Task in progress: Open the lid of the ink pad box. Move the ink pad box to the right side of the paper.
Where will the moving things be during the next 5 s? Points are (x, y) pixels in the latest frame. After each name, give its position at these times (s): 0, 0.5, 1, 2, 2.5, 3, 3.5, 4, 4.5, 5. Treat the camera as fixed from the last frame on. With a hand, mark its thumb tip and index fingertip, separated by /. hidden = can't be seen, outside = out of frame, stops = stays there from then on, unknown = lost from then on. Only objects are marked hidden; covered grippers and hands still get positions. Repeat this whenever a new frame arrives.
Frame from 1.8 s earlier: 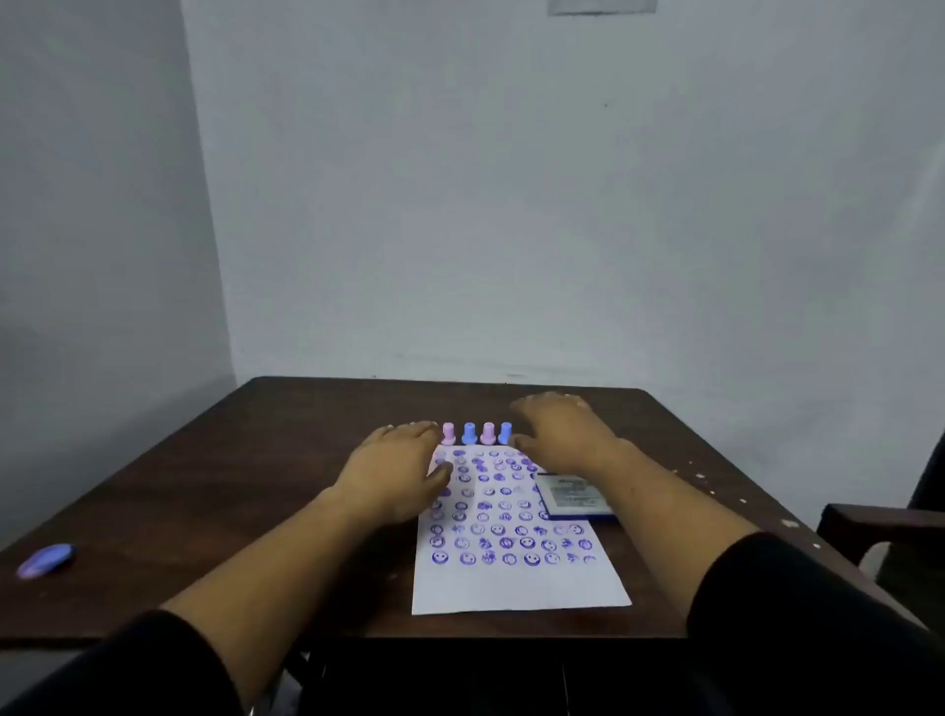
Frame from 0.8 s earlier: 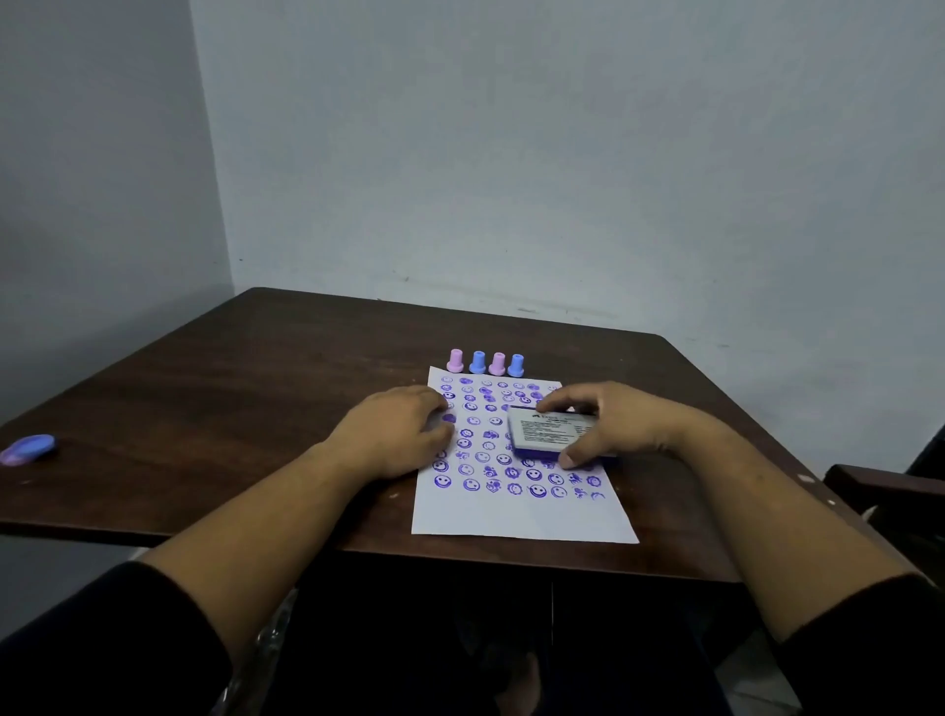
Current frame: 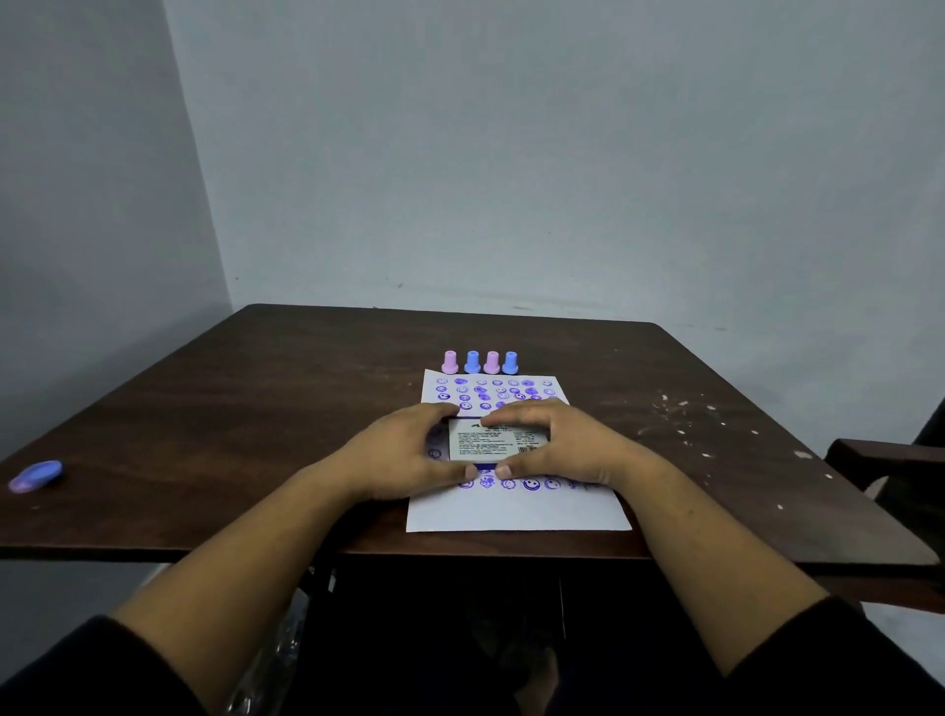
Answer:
purple ink pad box with white lid: (496, 443) (500, 445) (503, 445) (504, 443) (503, 443) (551, 435) (613, 422) (609, 422) (590, 427) (590, 427)
right hand: (495, 473)/(482, 417) (526, 472)/(510, 416) (533, 400)/(523, 414) (552, 413)/(534, 411) (506, 460)/(517, 390) (555, 464)/(562, 381) (623, 445)/(625, 369) (626, 451)/(616, 372) (538, 362)/(531, 344) (511, 355)/(503, 349)

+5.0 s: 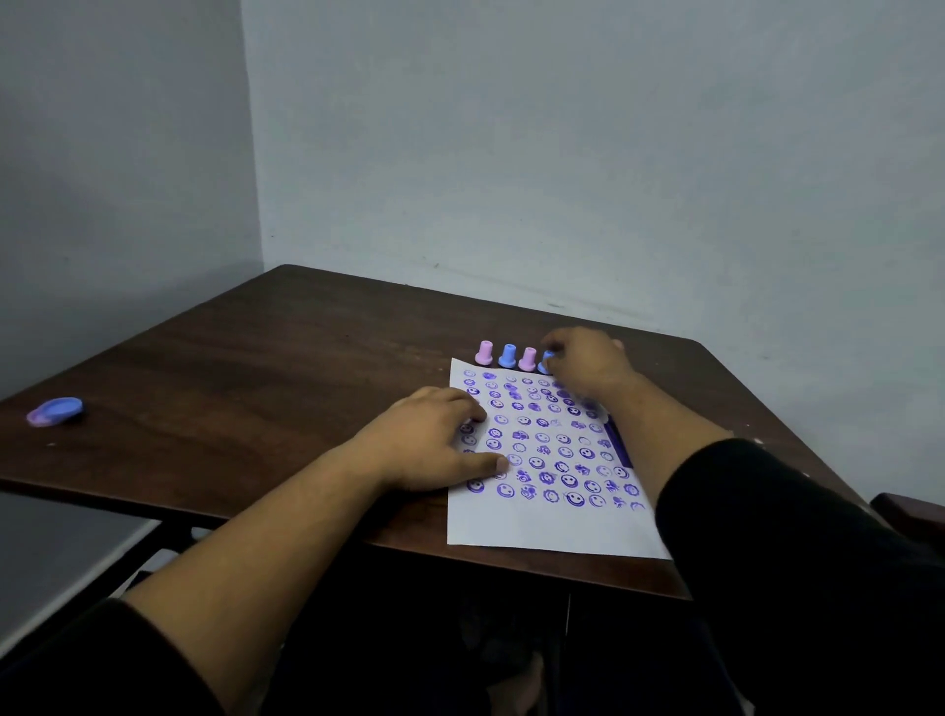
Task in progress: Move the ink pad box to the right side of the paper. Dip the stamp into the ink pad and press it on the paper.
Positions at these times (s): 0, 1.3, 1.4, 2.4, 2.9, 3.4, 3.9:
small blue stamp: (546, 362) (636, 435) (636, 436) (637, 433) (517, 460) (490, 491) (480, 498)
left hand: (507, 458)/(486, 413) (483, 434)/(486, 415) stops
right hand: (551, 355)/(542, 347) (637, 427)/(643, 425) (636, 427)/(642, 427) (638, 427)/(641, 426) (522, 460)/(525, 453) (491, 487)/(496, 477) (485, 493)/(483, 480)

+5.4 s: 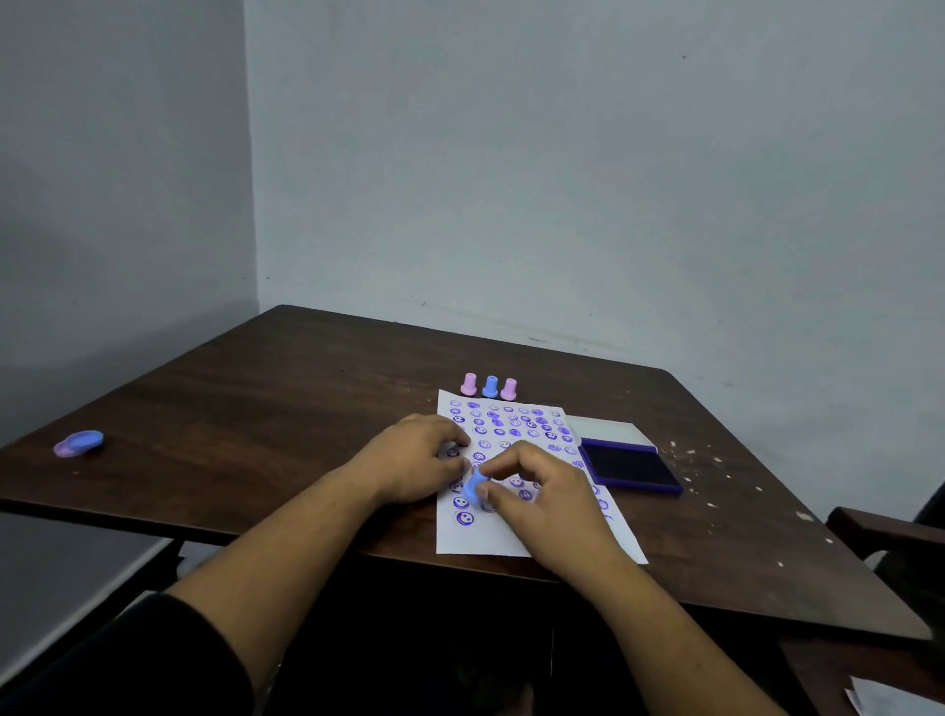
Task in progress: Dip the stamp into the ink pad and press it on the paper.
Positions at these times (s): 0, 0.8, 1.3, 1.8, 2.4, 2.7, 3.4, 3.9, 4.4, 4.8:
small blue stamp: (475, 489) (543, 381) (531, 391) stops
small pink stamp: (509, 388) (509, 388) (509, 388) (508, 389) (513, 376) (579, 400) (615, 455) (615, 456) (616, 447) (534, 458)
right hand: (485, 485)/(484, 480) (552, 379)/(548, 365) (539, 389)/(537, 372) (510, 377)/(510, 375) (520, 367)/(517, 373) (590, 400)/(587, 400) (612, 452)/(614, 449) (613, 453)/(616, 452) (612, 441)/(617, 436) (539, 455)/(540, 447)

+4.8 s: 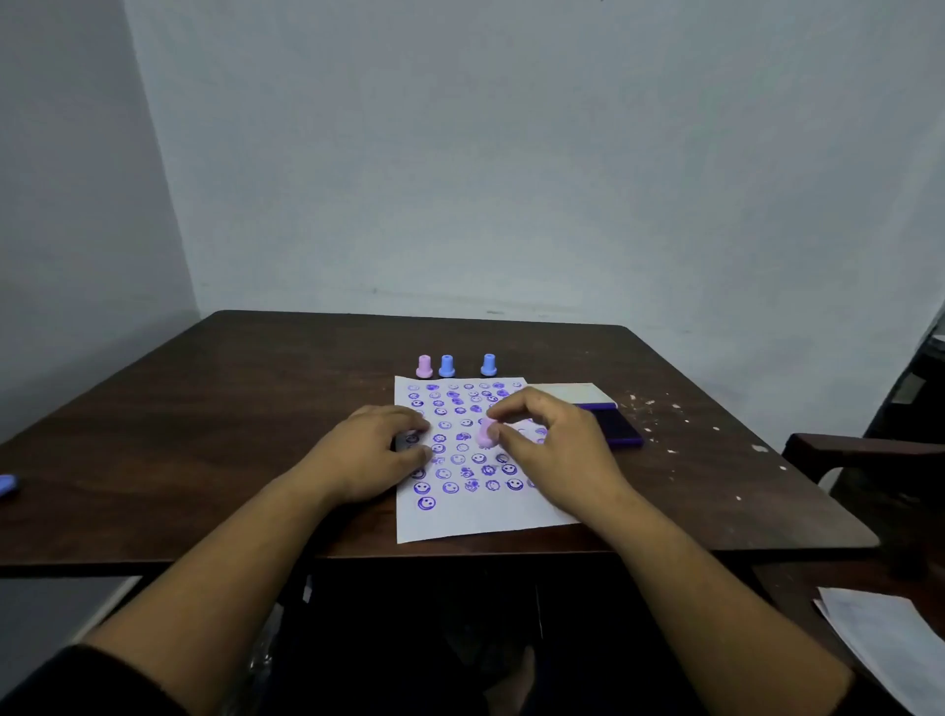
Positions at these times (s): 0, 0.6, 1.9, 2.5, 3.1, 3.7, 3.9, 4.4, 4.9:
small pink stamp: (487, 433) (449, 485) (469, 442) (521, 347) (506, 359) stops
right hand: (493, 429)/(492, 421) (452, 480)/(450, 474) (480, 440)/(478, 419) (527, 342)/(524, 329) (507, 352)/(510, 338) (500, 354)/(498, 330) (471, 349)/(467, 336) (451, 358)/(446, 360) (458, 349)/(453, 355)

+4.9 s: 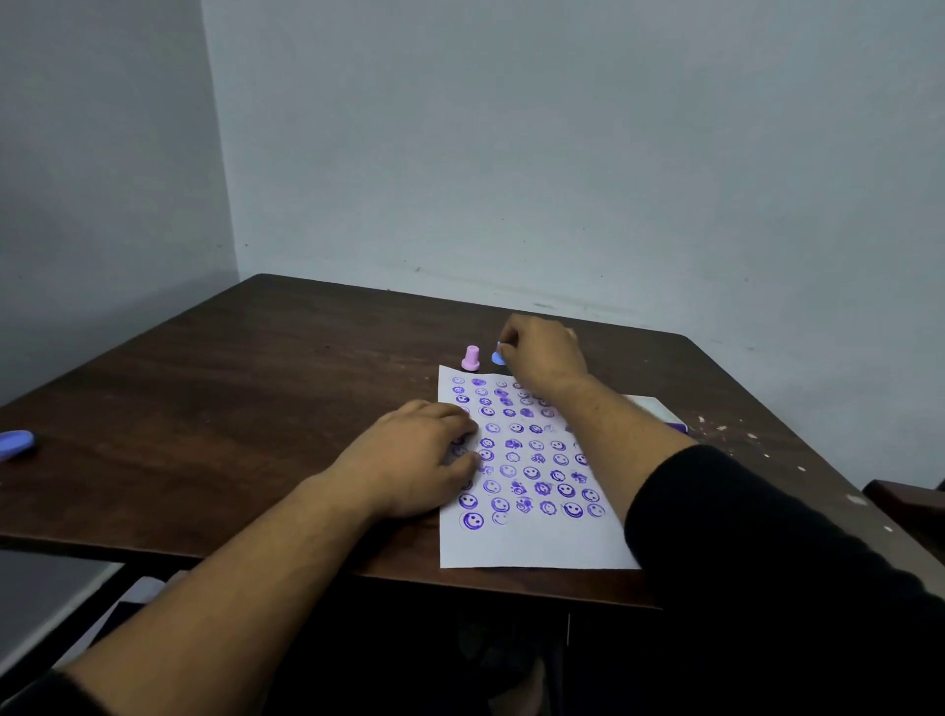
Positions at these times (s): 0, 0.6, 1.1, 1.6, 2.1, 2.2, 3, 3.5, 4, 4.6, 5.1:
small blue stamp: (499, 356) (630, 372) (650, 434) (645, 438) (642, 437) (642, 434) (535, 512) (528, 518) (530, 518) (570, 392) (522, 340)
right hand: (513, 343)/(505, 349) (636, 370)/(635, 373) (645, 423)/(646, 422) (650, 434)/(637, 435) (644, 434)/(640, 432) (642, 430)/(639, 426) (547, 503)/(542, 498) (531, 508)/(530, 503) (537, 509)/(536, 504) (581, 386)/(580, 384) (534, 335)/(520, 316)

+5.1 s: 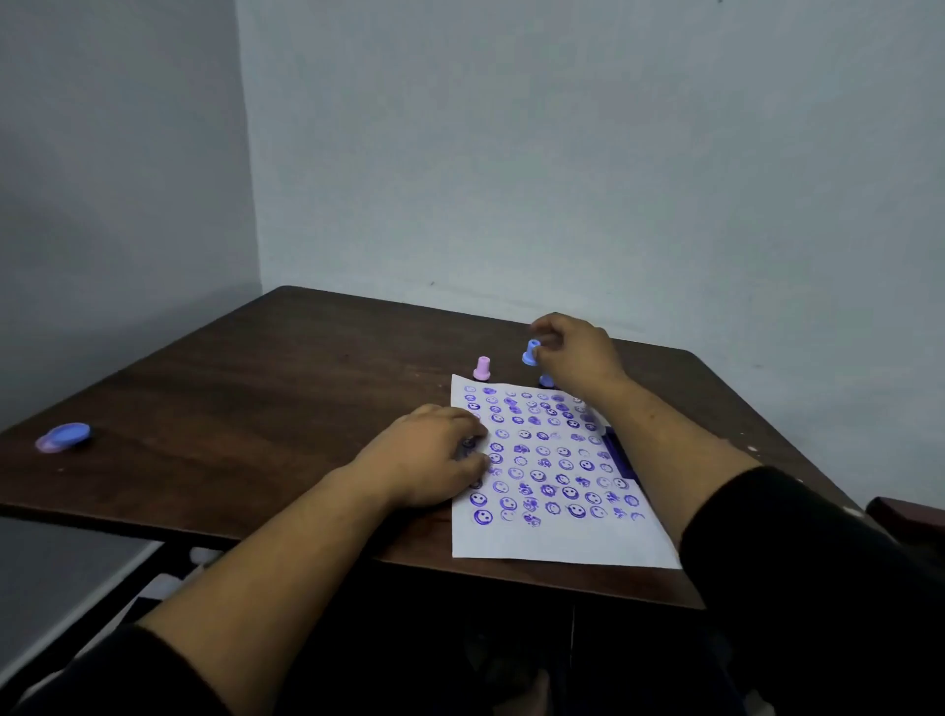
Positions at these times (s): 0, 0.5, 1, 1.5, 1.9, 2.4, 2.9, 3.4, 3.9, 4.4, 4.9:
small blue stamp: (532, 353) (515, 369) stops
small pink stamp: (481, 368) (481, 368) (481, 368) (485, 368) (574, 358) (652, 442) (648, 449) (650, 448) (649, 448) (596, 474) (603, 490)
right hand: (543, 348)/(530, 331) (524, 360)/(516, 349) (503, 355)/(501, 336) (495, 354)/(486, 351) (584, 357)/(583, 354) (648, 439)/(659, 437) (661, 444)/(652, 451) (664, 446)/(652, 451) (651, 443)/(653, 444) (597, 476)/(610, 461) (605, 485)/(615, 474)

